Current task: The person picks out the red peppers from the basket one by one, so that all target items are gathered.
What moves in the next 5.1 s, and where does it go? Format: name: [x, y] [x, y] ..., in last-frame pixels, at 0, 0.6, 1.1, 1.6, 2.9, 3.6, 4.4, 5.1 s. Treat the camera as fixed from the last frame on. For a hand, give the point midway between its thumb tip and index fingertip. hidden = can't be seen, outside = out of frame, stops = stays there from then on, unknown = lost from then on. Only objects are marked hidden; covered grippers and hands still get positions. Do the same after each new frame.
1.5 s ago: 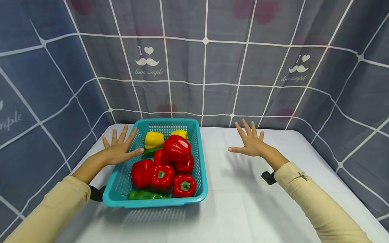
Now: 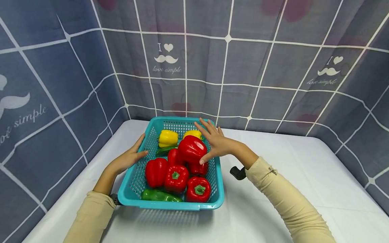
red bell pepper: [193, 149] [193, 149] [192, 149] [192, 151] [192, 147] [210, 133] [231, 128] [230, 136]
right hand: [196, 142] [190, 143] [190, 144] [189, 151] [189, 147] [208, 132] [228, 128] [227, 135]

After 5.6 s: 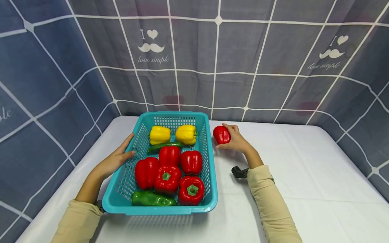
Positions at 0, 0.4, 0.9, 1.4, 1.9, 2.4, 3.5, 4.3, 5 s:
red bell pepper: [191, 162] [191, 162] [191, 162] [191, 162] [191, 162] [191, 162] [190, 162] [189, 161] [190, 148]
right hand: [219, 135] [218, 137] [222, 138] [223, 136] [221, 133] [206, 135] [186, 162] [186, 162] [188, 148]

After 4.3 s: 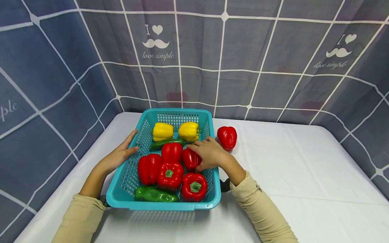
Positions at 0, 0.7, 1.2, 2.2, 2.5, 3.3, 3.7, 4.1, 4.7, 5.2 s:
red bell pepper: [192, 159] [194, 145] [211, 135] [241, 130] [247, 131] [250, 135] [247, 137] stops
right hand: [189, 160] [192, 145] [208, 133] [238, 129] [244, 130] [248, 134] [245, 136] [245, 137] [241, 132] [216, 140]

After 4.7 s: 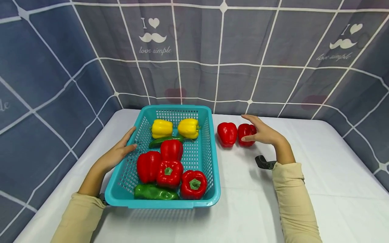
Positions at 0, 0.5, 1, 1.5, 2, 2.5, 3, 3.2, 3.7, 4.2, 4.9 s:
red bell pepper: [194, 184] [194, 184] [194, 184] [193, 184] [194, 181] [193, 184] [193, 184] [193, 184] [192, 185] [191, 183] [191, 175]
right hand: [241, 128] [216, 136] [197, 154] [186, 171] [188, 164] [188, 160] [186, 165] [188, 168] [190, 184] [185, 183] [185, 177]

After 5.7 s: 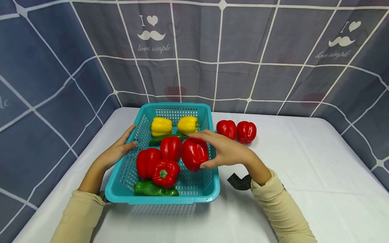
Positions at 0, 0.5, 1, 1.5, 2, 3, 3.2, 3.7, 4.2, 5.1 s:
red bell pepper: [194, 153] [218, 134] [236, 130] [254, 127] [270, 126] [269, 133] stops
right hand: [193, 153] [219, 133] [235, 130] [254, 128] [269, 127] [267, 133] [268, 133] [266, 131] [236, 132] [174, 179]

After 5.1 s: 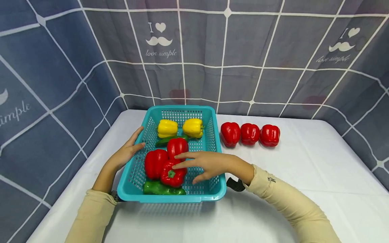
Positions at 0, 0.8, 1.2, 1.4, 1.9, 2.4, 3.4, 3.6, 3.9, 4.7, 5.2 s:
red bell pepper: [173, 173] [175, 172] [174, 171] [171, 174] [171, 171] [171, 177] [173, 173] [173, 172] [174, 170] [198, 160] [225, 149]
right hand: [182, 177] [175, 174] [174, 170] [172, 170] [171, 166] [171, 178] [172, 174] [173, 172] [174, 169] [199, 160] [228, 148]

